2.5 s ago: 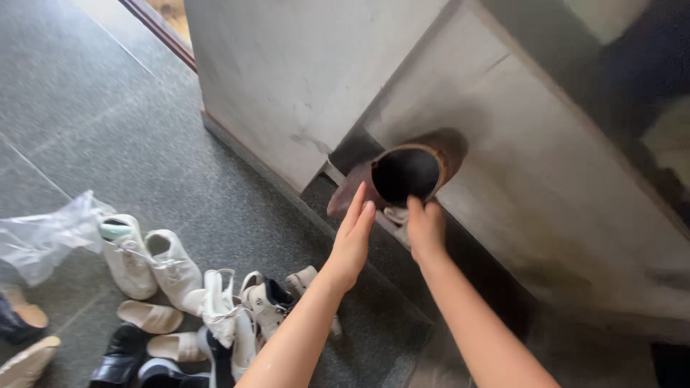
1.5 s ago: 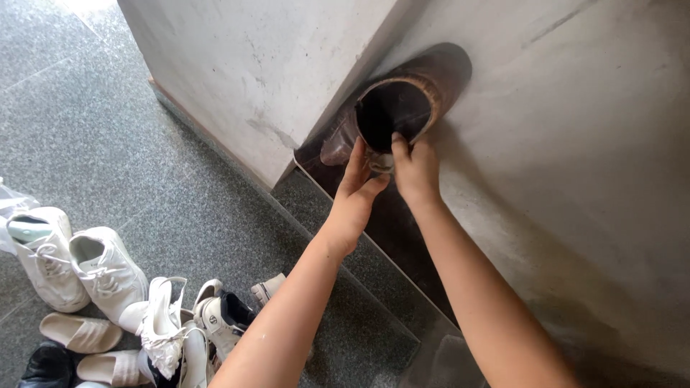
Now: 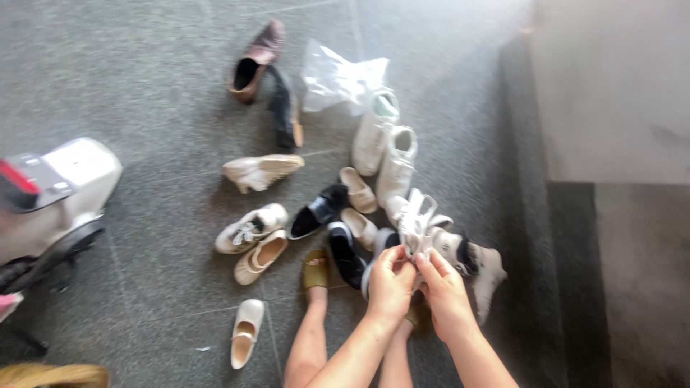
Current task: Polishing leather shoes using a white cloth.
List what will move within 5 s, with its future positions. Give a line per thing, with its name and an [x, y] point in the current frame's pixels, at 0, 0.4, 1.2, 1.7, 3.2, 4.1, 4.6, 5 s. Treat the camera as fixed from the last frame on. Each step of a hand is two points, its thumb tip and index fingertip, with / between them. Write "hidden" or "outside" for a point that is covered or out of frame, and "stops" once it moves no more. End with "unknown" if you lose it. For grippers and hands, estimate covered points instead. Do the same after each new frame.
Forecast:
brown leather shoe: [257, 60] [257, 60] [257, 60] [233, 23] [206, 63] [415, 96] [673, 187] [525, 195]
white cloth: [415, 247] [341, 203] [294, 66] hidden hidden hidden outside hidden
left hand: [413, 261]/[415, 249] [338, 218]/[331, 200] [249, 69]/[252, 69] [212, 34]/[218, 35] outside/[149, 31] [404, 93]/[400, 71] [637, 203]/[636, 79] unknown
right hand: [421, 254]/[412, 243] [350, 210]/[342, 202] [297, 61]/[295, 59] [243, 54]/[236, 50] [237, 107]/[225, 99] [430, 256]/[409, 243] outside unknown

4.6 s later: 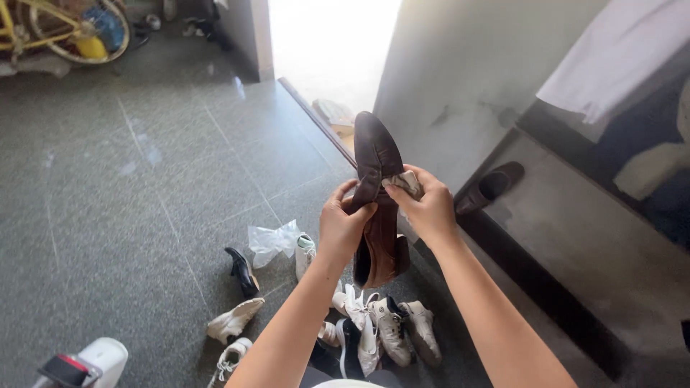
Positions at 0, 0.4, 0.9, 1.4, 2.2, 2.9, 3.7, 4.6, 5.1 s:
brown leather shoe: [378, 199] [331, 215] [301, 205] [297, 204] [325, 199] [318, 196] [307, 196] [299, 179] [302, 183]
white cloth: [404, 184] [361, 186] [335, 182] [323, 198] [358, 200] [347, 185] [365, 178] [358, 191] [358, 185]
left hand: [372, 206]/[360, 183] [354, 206]/[347, 175] [325, 203]/[304, 173] [322, 205]/[293, 175] [348, 208]/[344, 172] [356, 206]/[346, 168] [349, 214]/[339, 163] [341, 198]/[326, 142] [345, 203]/[329, 144]
right hand: [390, 185]/[401, 165] [346, 190]/[353, 166] [335, 189]/[343, 158] [321, 194]/[318, 181] [352, 202]/[366, 187] [352, 197]/[355, 177] [362, 171]/[370, 158] [357, 184]/[361, 168] [352, 184]/[358, 170]

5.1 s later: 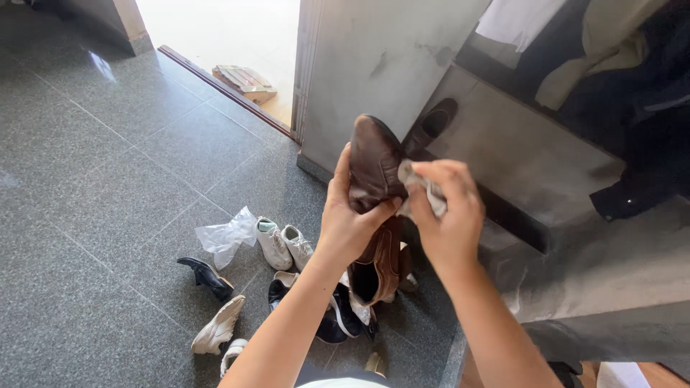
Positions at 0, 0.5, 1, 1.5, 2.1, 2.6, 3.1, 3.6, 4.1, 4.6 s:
brown leather shoe: [377, 207] [382, 212] [389, 213] [393, 217] [386, 218] [380, 214] [426, 232] [523, 249] [570, 262] [555, 253]
white cloth: [422, 186] [415, 175] [429, 171] [425, 160] [427, 170] [424, 219] [470, 229] [604, 275] [616, 299] [614, 283]
left hand: [397, 206]/[350, 146] [406, 211]/[358, 150] [407, 207]/[361, 150] [412, 218]/[362, 157] [408, 222]/[363, 157] [392, 206]/[346, 156] [432, 207]/[402, 172] [532, 226]/[494, 185] [589, 241]/[568, 197] [581, 235]/[544, 173]
right hand: [412, 187]/[417, 171] [409, 170]/[416, 154] [419, 166]/[428, 151] [418, 152]/[423, 136] [419, 161]/[421, 144] [413, 213]/[417, 198] [462, 215]/[466, 201] [592, 270]/[591, 255] [594, 293]/[604, 278] [597, 269]/[614, 255]

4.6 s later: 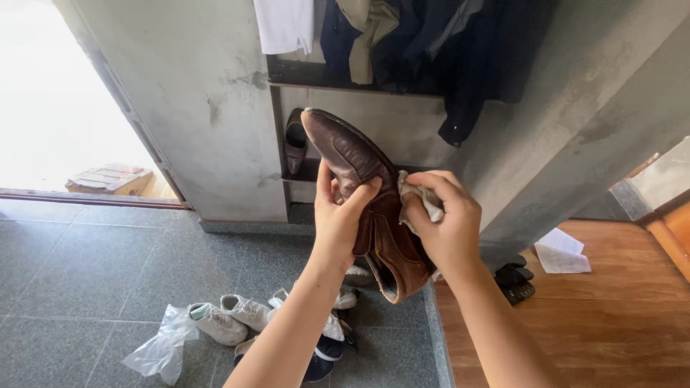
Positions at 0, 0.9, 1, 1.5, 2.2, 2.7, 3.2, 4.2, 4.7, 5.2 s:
brown leather shoe: [372, 202] [375, 201] [376, 203] [377, 200] [372, 207] [375, 211] [374, 208] [379, 213] stops
white cloth: [418, 200] [417, 197] [405, 207] [430, 171] [417, 194] [418, 192] [407, 218] [418, 208] [424, 206] [406, 210]
left hand: [372, 181]/[338, 146] [391, 218]/[335, 150] [389, 211]/[331, 147] [394, 218]/[336, 147] [391, 217]/[336, 153] [393, 223]/[339, 155] [391, 219]/[333, 155] [396, 222]/[341, 159] [395, 223]/[346, 161] [394, 217]/[343, 160]
right hand: [406, 196]/[407, 180] [408, 190]/[408, 177] [401, 194]/[398, 183] [418, 163]/[420, 156] [396, 178]/[398, 166] [405, 173]/[407, 163] [393, 203]/[393, 194] [407, 200]/[410, 179] [411, 201]/[418, 181] [398, 196]/[402, 186]

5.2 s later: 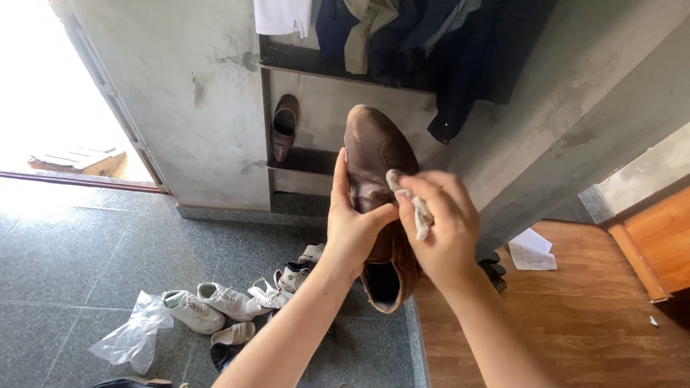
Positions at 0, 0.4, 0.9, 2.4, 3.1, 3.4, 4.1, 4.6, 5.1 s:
brown leather shoe: [383, 203] [384, 202] [389, 203] [379, 202] [379, 198] [385, 199] [378, 202] [369, 203] [345, 204]
white cloth: [412, 202] [416, 188] [436, 196] [415, 209] [420, 208] [433, 203] [431, 199] [406, 214] [397, 207]
left hand: [398, 209]/[346, 149] [403, 208]/[345, 146] [407, 209]/[351, 145] [394, 208]/[341, 154] [394, 207]/[340, 151] [398, 215]/[343, 150] [389, 213]/[334, 158] [383, 213]/[330, 159] [358, 215]/[303, 167]
right hand: [403, 187]/[409, 177] [403, 179]/[411, 164] [420, 178]/[427, 167] [405, 194]/[411, 187] [409, 201]/[416, 189] [421, 193]/[429, 180] [411, 193]/[423, 185] [396, 205]/[402, 197] [381, 207]/[386, 197]

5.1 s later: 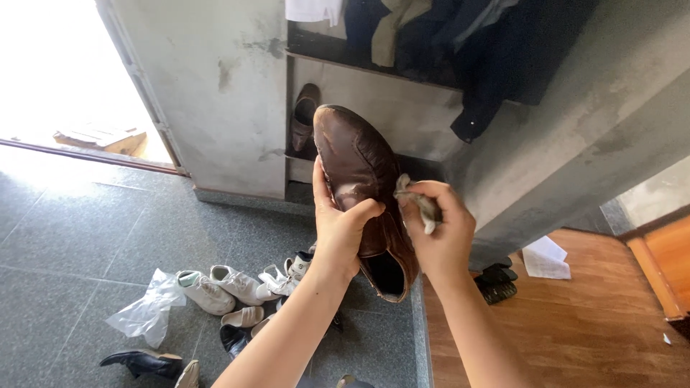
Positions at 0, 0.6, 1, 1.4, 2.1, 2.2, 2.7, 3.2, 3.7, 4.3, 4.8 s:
brown leather shoe: [364, 196] [314, 223] [308, 236] [323, 232] [330, 215] [327, 215] [328, 223] [336, 235] [337, 216] [338, 211] [339, 239]
white cloth: [418, 203] [336, 205] [343, 181] [338, 221] [371, 183] [350, 205] [350, 224] [388, 198] [371, 212] [365, 209] [386, 226]
left hand: [377, 208]/[323, 156] [321, 241]/[289, 167] [312, 258]/[289, 185] [327, 255]/[309, 179] [327, 245]/[313, 168] [325, 243]/[310, 166] [325, 245]/[311, 170] [333, 252]/[328, 173] [340, 238]/[314, 162] [343, 246]/[326, 172] [332, 237]/[343, 164]
right hand: [401, 201]/[408, 192] [326, 195]/[325, 186] [329, 173]/[330, 167] [332, 210]/[332, 202] [350, 173]/[356, 166] [335, 187]/[339, 181] [345, 212]/[346, 206] [378, 181]/[385, 177] [357, 203]/[365, 196] [353, 192]/[391, 155] [368, 217]/[369, 185]

